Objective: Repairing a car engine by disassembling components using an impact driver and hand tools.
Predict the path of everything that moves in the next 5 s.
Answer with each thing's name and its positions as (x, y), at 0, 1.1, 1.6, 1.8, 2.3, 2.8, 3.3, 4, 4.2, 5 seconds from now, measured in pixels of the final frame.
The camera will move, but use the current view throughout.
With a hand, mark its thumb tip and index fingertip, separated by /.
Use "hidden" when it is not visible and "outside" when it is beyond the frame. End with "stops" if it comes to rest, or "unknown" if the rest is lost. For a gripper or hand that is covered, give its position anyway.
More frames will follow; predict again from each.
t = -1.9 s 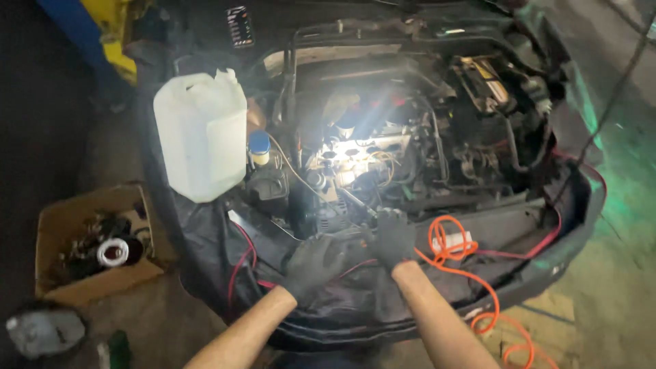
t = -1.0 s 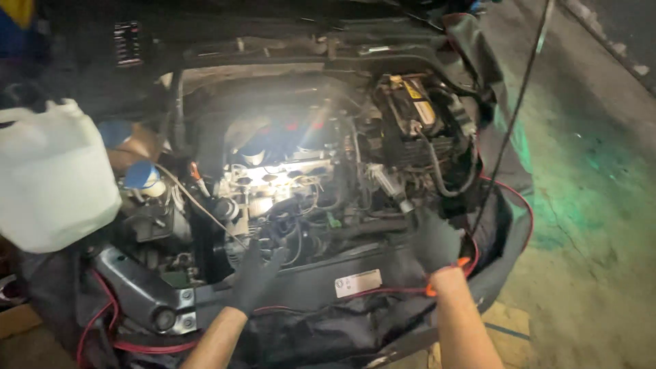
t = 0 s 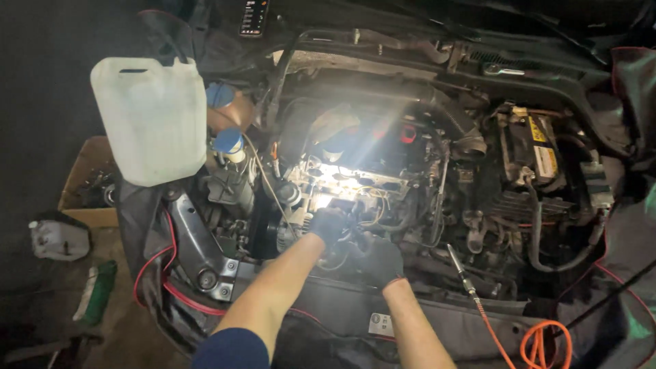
small black LED work light: (341, 208) (314, 219) (314, 219) (317, 224) (314, 244) hidden hidden hidden hidden hidden
left hand: (340, 221)/(338, 225) (299, 233)/(301, 233) (301, 227)/(300, 240) (309, 232)/(303, 244) (305, 257)/(296, 248) (88, 367)/(89, 354) outside outside outside outside
right hand: (357, 239)/(366, 247) (321, 244)/(319, 237) (314, 240)/(315, 232) (316, 246)/(316, 240) (323, 267)/(334, 256) (64, 349)/(77, 336) outside outside outside outside

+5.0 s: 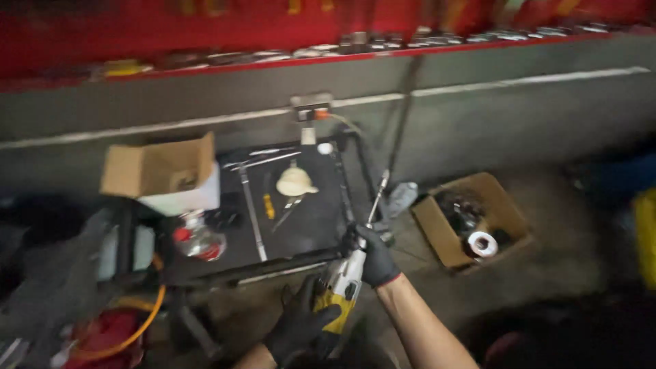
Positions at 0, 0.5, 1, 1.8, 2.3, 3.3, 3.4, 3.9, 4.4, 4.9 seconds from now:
yellow and silver impact driver with extension bit: (341, 288) outside outside outside outside outside outside outside outside outside
left hand: (338, 309)/(329, 285) outside outside outside outside outside outside outside outside outside
right hand: (355, 230)/(361, 243) outside outside outside outside outside outside outside outside outside

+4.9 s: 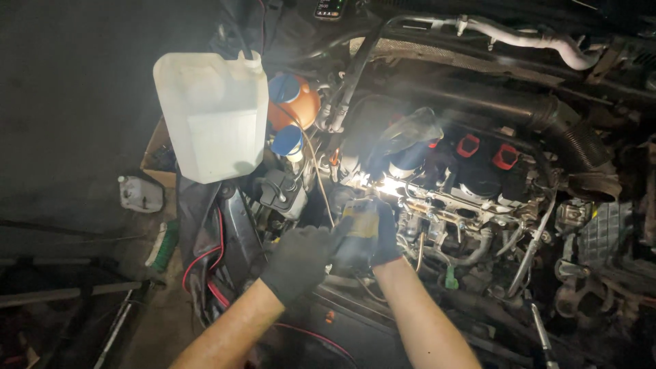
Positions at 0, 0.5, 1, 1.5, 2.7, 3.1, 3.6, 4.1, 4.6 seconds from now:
small black LED work light: hidden hidden hidden hidden (380, 203) (388, 216) (386, 228) stops
yellow and silver impact driver with extension bit: (359, 227) (356, 229) (364, 229) (363, 248) (292, 247) (305, 246) (317, 247) (320, 243) (335, 240)
left hand: (334, 243)/(332, 244) (326, 258)/(337, 226) (336, 259)/(340, 261) (335, 300)/(346, 251) (261, 294)/(255, 250) (284, 295)/(266, 241) (289, 290)/(282, 246) (292, 287)/(283, 240) (312, 293)/(302, 243)
right hand: (373, 195)/(357, 196) (372, 197)/(357, 199) (374, 195)/(357, 198) (379, 213)/(353, 227) (384, 217)/(376, 220) (396, 239)/(375, 220) (388, 233)/(393, 237) (396, 241)/(392, 238) (385, 216)/(381, 220)

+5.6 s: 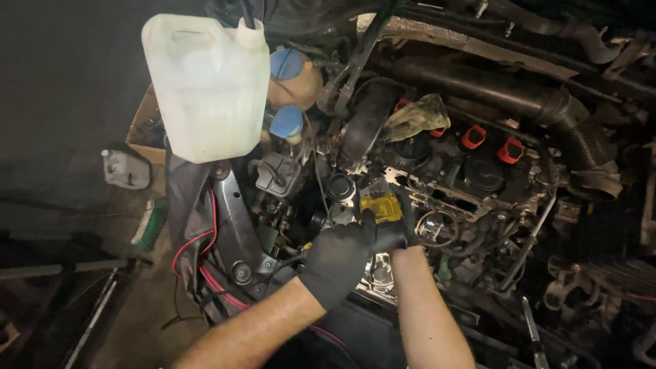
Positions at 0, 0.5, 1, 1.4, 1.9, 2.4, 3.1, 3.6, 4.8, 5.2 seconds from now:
yellow and silver impact driver with extension bit: (381, 210) (364, 211) (370, 213) (389, 205) (385, 212) (377, 212) (370, 212) (391, 213) (352, 206) (343, 233)
left hand: (357, 239)/(363, 224) (332, 222)/(335, 221) (346, 240)/(346, 230) (366, 226)/(367, 234) (369, 236)/(363, 249) (355, 236)/(353, 235) (347, 237)/(343, 226) (372, 236)/(377, 213) (327, 217)/(314, 216) (318, 265)/(308, 254)

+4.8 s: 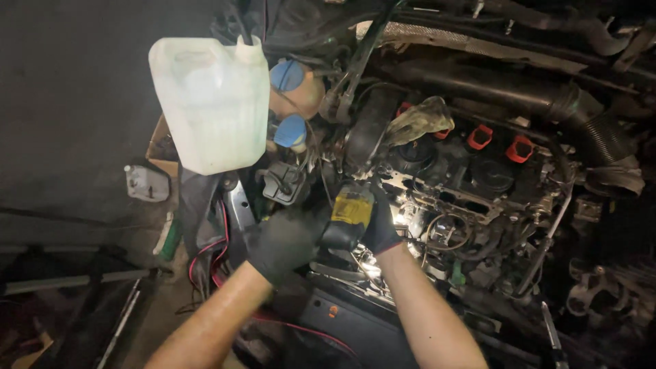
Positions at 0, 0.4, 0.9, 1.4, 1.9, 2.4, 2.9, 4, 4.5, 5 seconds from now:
yellow and silver impact driver with extension bit: (351, 213) (346, 239) (366, 227) (353, 211) (346, 210) (359, 226) (360, 216) (347, 215) (364, 218) (364, 216)
left hand: (326, 224)/(313, 224) (320, 273)/(310, 261) (336, 255)/(334, 251) (327, 234)/(316, 231) (317, 227)/(305, 231) (330, 251)/(327, 249) (338, 241)/(319, 251) (319, 236)/(302, 247) (348, 255)/(333, 240) (334, 247)/(332, 238)

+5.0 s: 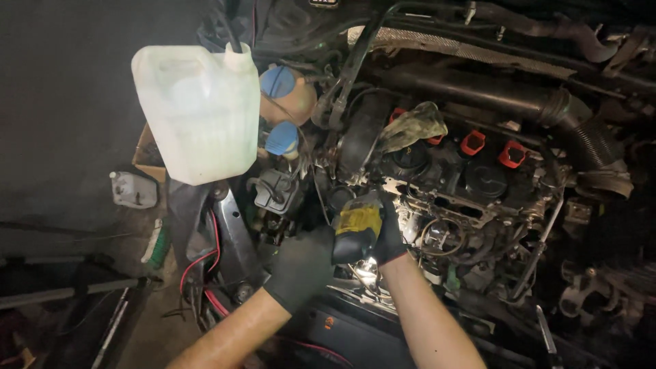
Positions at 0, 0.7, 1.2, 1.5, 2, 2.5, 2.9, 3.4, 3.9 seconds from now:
yellow and silver impact driver with extension bit: (359, 221) (374, 234) (329, 212) (332, 219) (345, 219) (360, 225) (362, 216) (350, 216) (334, 209)
left hand: (328, 254)/(326, 244) (353, 276)/(346, 262) (301, 233)/(288, 238) (297, 240)/(289, 240) (321, 244)/(306, 250) (349, 273)/(325, 258) (337, 254)/(333, 247) (329, 244)/(309, 247) (307, 224)/(294, 237)
right hand: (383, 195)/(358, 202) (381, 195)/(371, 206) (357, 186)/(337, 194) (361, 187)/(342, 189) (372, 188)/(352, 189) (383, 188)/(362, 191) (385, 186)/(364, 190) (374, 183)/(353, 187) (362, 183)/(344, 187)

